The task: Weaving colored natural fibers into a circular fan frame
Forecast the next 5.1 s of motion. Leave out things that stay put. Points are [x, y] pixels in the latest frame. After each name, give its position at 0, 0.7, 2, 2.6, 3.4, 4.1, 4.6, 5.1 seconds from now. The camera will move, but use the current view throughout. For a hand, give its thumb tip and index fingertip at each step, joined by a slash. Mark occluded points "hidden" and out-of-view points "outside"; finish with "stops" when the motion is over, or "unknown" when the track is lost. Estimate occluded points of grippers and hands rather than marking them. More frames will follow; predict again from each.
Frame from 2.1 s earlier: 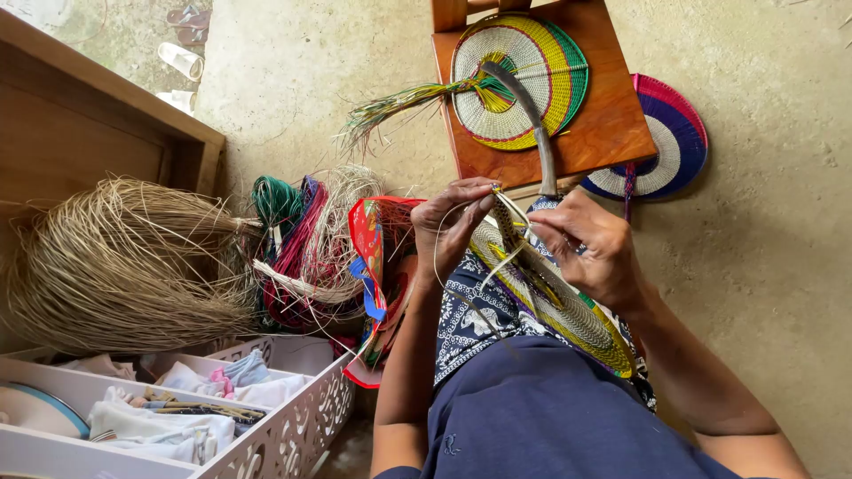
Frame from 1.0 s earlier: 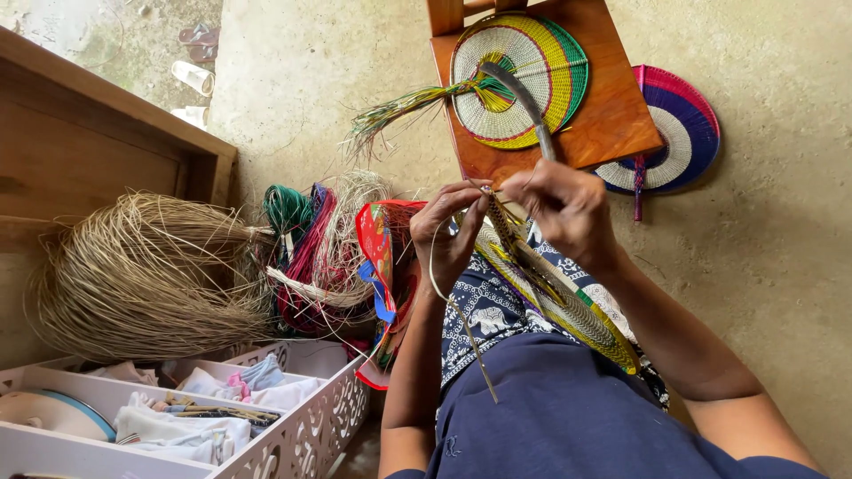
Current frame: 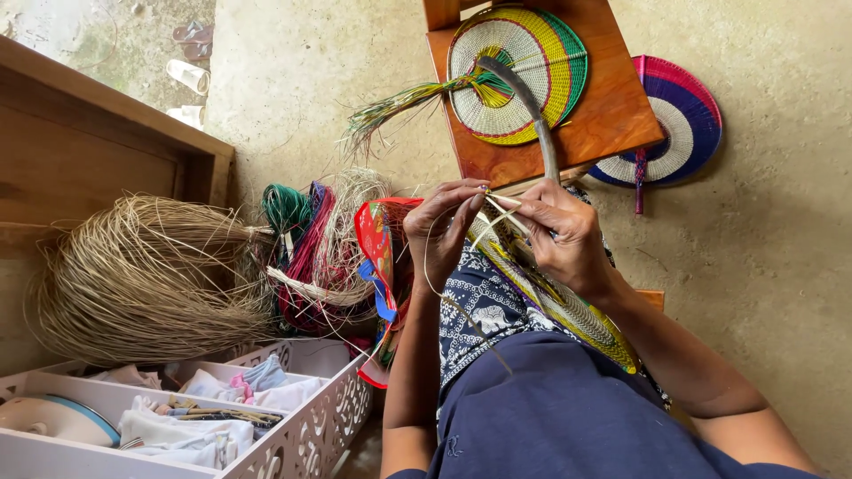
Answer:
yellow-rimmed woven fan with braided handle: [552, 295] [545, 296] [524, 278] [505, 276] [491, 288] [516, 294] [539, 290] [550, 286]
pale fiber strip: [503, 210] [510, 217] [475, 166] [472, 173] [510, 228] [568, 188] [563, 193] [547, 192]
left hand: [483, 196]/[486, 191] [487, 211]/[482, 208] [460, 160]/[456, 160] [467, 174]/[450, 165] [482, 223]/[449, 212] [503, 201]/[484, 167] [524, 206]/[512, 171] [514, 185]/[516, 179]
right hand: [508, 212]/[493, 202] [515, 218]/[501, 210] [484, 185]/[471, 176] [460, 186]/[462, 172] [491, 241]/[487, 236] [610, 140]/[604, 138] [574, 216]/[566, 202] [536, 222]/[520, 206]

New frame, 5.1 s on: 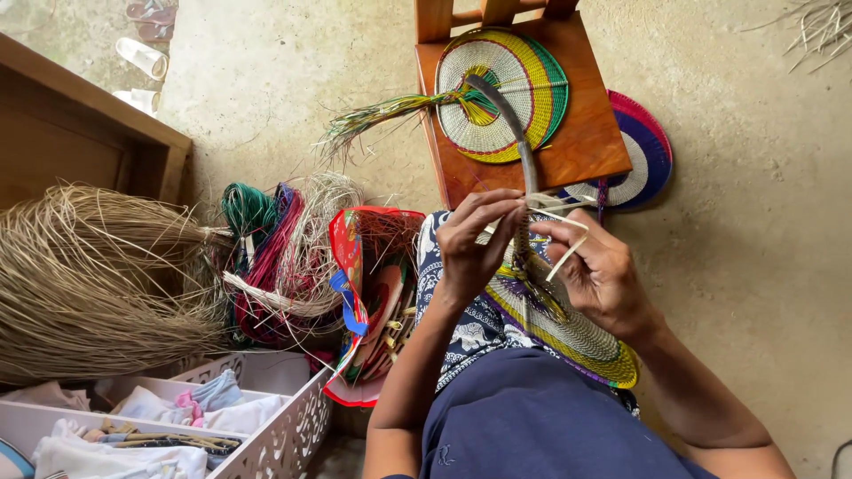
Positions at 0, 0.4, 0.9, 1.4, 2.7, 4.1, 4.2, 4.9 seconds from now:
pale fiber strip: [556, 217] [547, 224] [545, 226] [528, 230] [517, 227] [532, 234] [532, 232] [540, 234]
left hand: [521, 207]/[525, 202] [519, 215]/[524, 204] [515, 216]/[523, 207] [502, 213]/[507, 209] [486, 218]/[480, 219] [508, 219]/[509, 219] [509, 220]/[510, 219] [511, 224]/[506, 228]
right hand: [548, 246]/[529, 229] [534, 231]/[525, 219] [533, 227]/[524, 220] [520, 226]/[518, 224] [514, 213]/[509, 222] [505, 234]/[519, 232] [507, 234]/[520, 231] [515, 234]/[515, 234]

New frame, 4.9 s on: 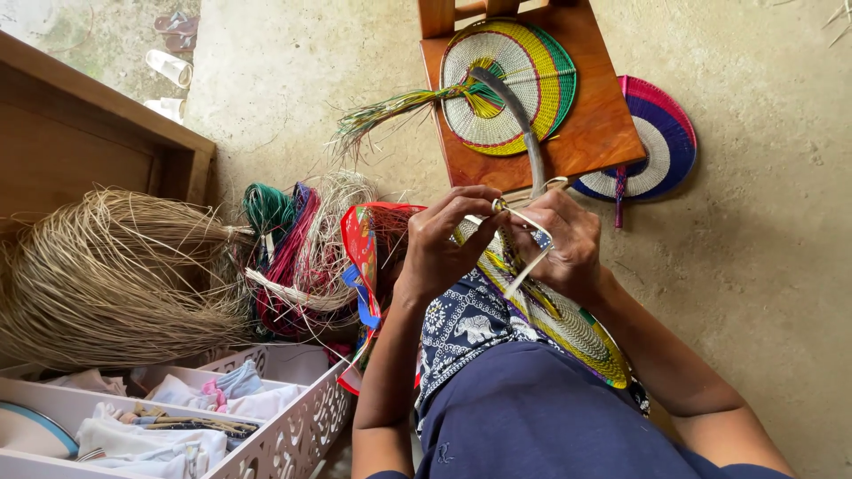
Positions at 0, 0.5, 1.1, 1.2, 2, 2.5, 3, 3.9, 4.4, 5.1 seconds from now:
pale fiber strip: [530, 221] [522, 218] [524, 212] [524, 212] [520, 214] [503, 216] stops
left hand: [500, 211]/[494, 215] [495, 208]/[499, 205] [498, 204]/[501, 198] [497, 204]/[499, 198] [497, 204]/[498, 196] [482, 204]/[486, 197] [493, 236]/[493, 242] [491, 225]/[482, 221] [477, 208]/[469, 210] [478, 206]/[472, 208]
right hand: [506, 222]/[507, 222] [513, 266]/[514, 266] [522, 228]/[506, 212] [517, 226]/[504, 212] [518, 214]/[511, 215] [504, 210]/[502, 212] [495, 208]/[496, 209] [482, 224]/[482, 225] [496, 207]/[495, 211] [487, 220]/[493, 209]

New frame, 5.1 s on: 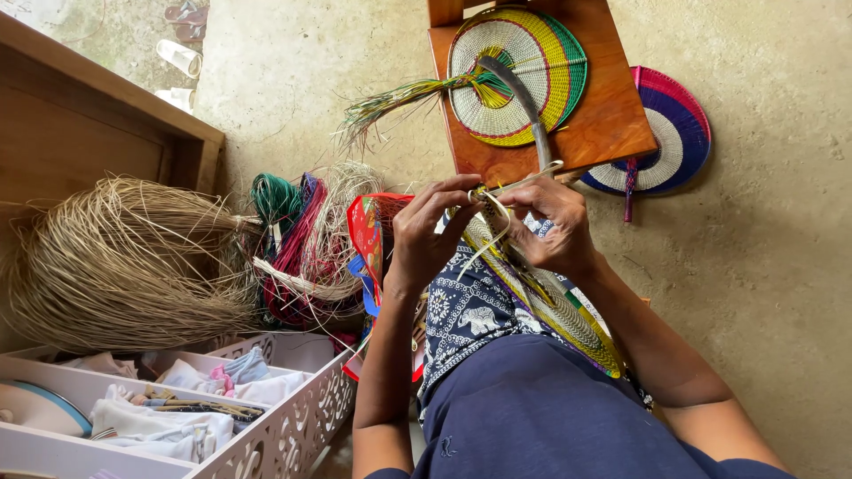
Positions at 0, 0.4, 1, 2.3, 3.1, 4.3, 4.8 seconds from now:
yellow-rimmed woven fan with braided handle: [543, 293] [544, 295] [540, 307] [543, 314] [548, 317] [551, 320] [545, 314]
pale fiber strip: [501, 210] [504, 212] [498, 200] [517, 210] [530, 213] [520, 208] [516, 205]
left hand: [481, 200]/[474, 202] [482, 200]/[478, 200] [483, 198]/[485, 197] [495, 207]/[489, 207] [502, 210]/[504, 197] [506, 206]/[505, 188] [498, 201]/[497, 192]
right hand: [490, 214]/[496, 203] [486, 211]/[493, 200] [487, 207]/[494, 200] [515, 242]/[516, 236] [505, 235]/[504, 231] [519, 248]/[518, 256] [514, 218]/[502, 209]

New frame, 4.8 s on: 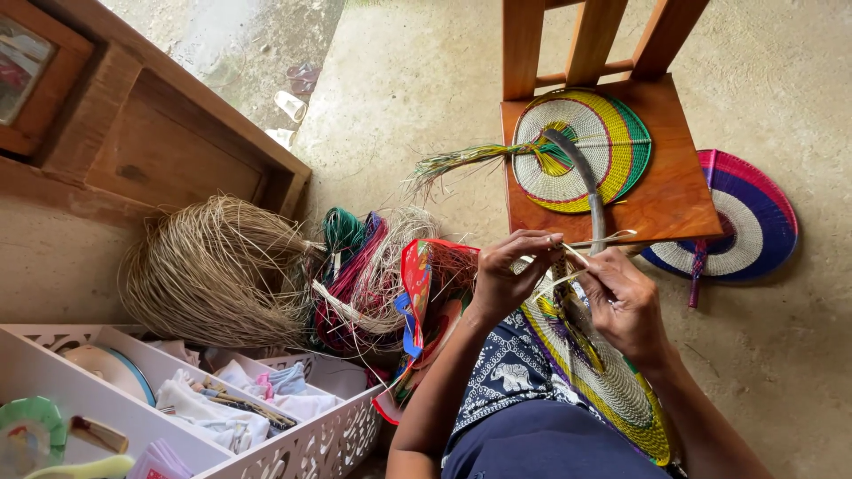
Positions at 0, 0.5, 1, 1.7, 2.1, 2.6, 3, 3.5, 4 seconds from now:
pale fiber strip: [578, 258] [584, 263] [586, 256] [576, 260] [568, 258] [559, 255] [555, 253] [550, 256] [556, 259]
left hand: [561, 252]/[561, 243] [567, 254]/[570, 243] [563, 251]/[566, 252] [558, 250]/[558, 236] [550, 249]/[553, 241] [544, 251]/[546, 238] [535, 251]/[541, 245] [551, 277]/[546, 276] [561, 267]/[549, 266]
right hand: [574, 269]/[564, 260] [563, 276]/[573, 273] [550, 281]/[573, 286] [573, 273]/[564, 260] [570, 270]/[559, 263] [563, 262]/[554, 263] [559, 260]/[556, 262] [555, 263]/[554, 264] [556, 272]/[549, 266]

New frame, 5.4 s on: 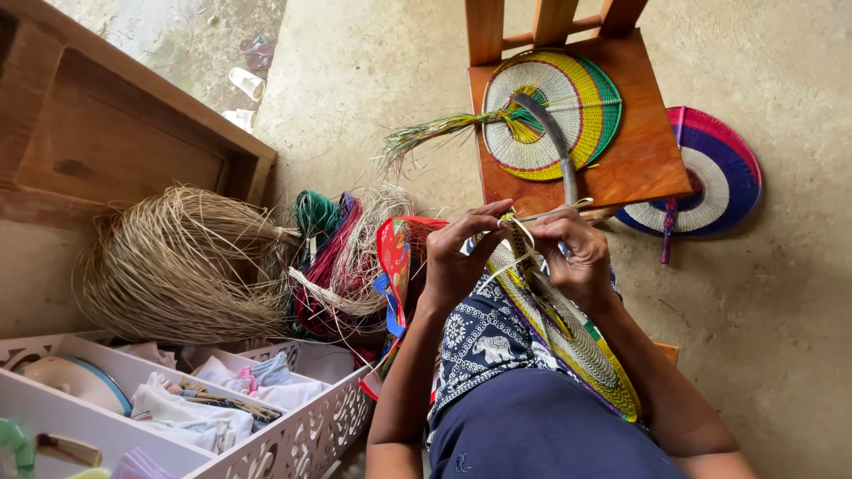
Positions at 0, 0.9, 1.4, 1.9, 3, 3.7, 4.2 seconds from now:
yellow-rimmed woven fan with braided handle: [562, 330] [564, 329] [565, 333] [561, 329] [520, 292] [537, 299] [543, 311]
pale fiber strip: [524, 233] [526, 235] [535, 239] [530, 240] [476, 224] [529, 229] [527, 250]
left hand: [508, 230]/[504, 230] [512, 236]/[510, 231] [519, 237]/[513, 236] [515, 233]/[509, 234] [496, 206]/[488, 188] [514, 219]/[531, 197] [518, 217]/[523, 194]
right hand: [529, 234]/[529, 235] [521, 248]/[531, 238] [524, 236]/[526, 237] [522, 242]/[527, 238] [539, 294]/[540, 288] [572, 234]/[568, 233] [515, 234]/[514, 237]

